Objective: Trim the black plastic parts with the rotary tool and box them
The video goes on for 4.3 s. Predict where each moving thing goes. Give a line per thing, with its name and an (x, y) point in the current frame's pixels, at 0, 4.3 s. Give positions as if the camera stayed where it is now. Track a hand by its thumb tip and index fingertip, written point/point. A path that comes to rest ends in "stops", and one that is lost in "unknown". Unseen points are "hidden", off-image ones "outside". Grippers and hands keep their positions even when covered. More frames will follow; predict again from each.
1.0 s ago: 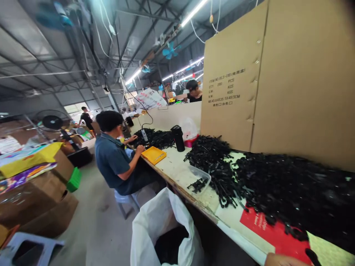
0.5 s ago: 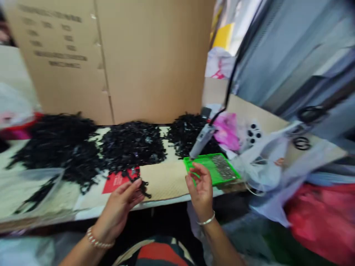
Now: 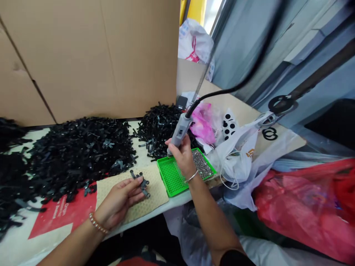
left hand: (144, 182)/(143, 182) outside/(40, 197)

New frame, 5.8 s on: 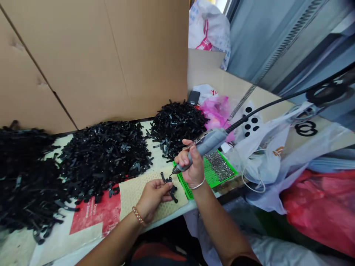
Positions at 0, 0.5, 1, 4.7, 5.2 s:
gray corded rotary tool: (204, 147) (198, 151) (197, 151) hidden hidden
right hand: (192, 146)/(183, 143) (186, 151)/(179, 149) (184, 152)/(177, 150) unknown

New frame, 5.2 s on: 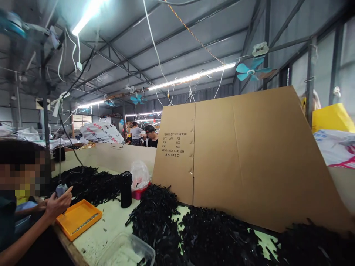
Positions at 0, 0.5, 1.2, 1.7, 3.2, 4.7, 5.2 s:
left hand: (203, 207)/(207, 207) outside outside outside outside (96, 199)/(92, 191) (163, 257)/outside

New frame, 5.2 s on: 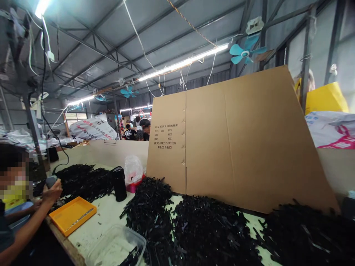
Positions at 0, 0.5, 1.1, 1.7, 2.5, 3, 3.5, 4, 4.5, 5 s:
left hand: (139, 250)/outside outside outside outside outside outside outside outside outside outside

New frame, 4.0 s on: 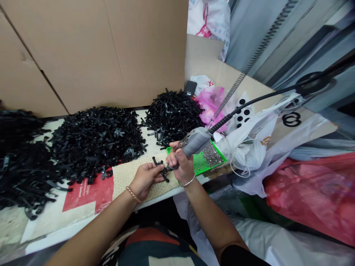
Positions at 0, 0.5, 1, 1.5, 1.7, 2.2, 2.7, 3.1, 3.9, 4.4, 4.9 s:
gray corded rotary tool: (192, 146) (183, 144) (213, 141) (216, 142) (217, 137) (222, 151) (218, 150) (220, 152) (188, 137) stops
right hand: (178, 149)/(172, 146) (168, 156)/(164, 153) (200, 140)/(196, 139) (202, 140)/(199, 138) (203, 136)/(199, 134) (207, 151)/(202, 149) (203, 151)/(200, 149) (207, 150)/(203, 147) (173, 137)/(169, 136) (174, 139)/(169, 138) (172, 141)/(168, 139)

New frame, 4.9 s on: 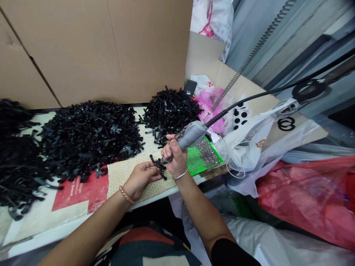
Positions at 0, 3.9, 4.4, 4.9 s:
gray corded rotary tool: (187, 139) (179, 173) (149, 158) (110, 138)
black plastic part with arms: (159, 167) outside outside outside
left hand: (160, 170)/(160, 168) outside outside outside
right hand: (172, 140)/(168, 138) (169, 158)/(170, 158) unknown

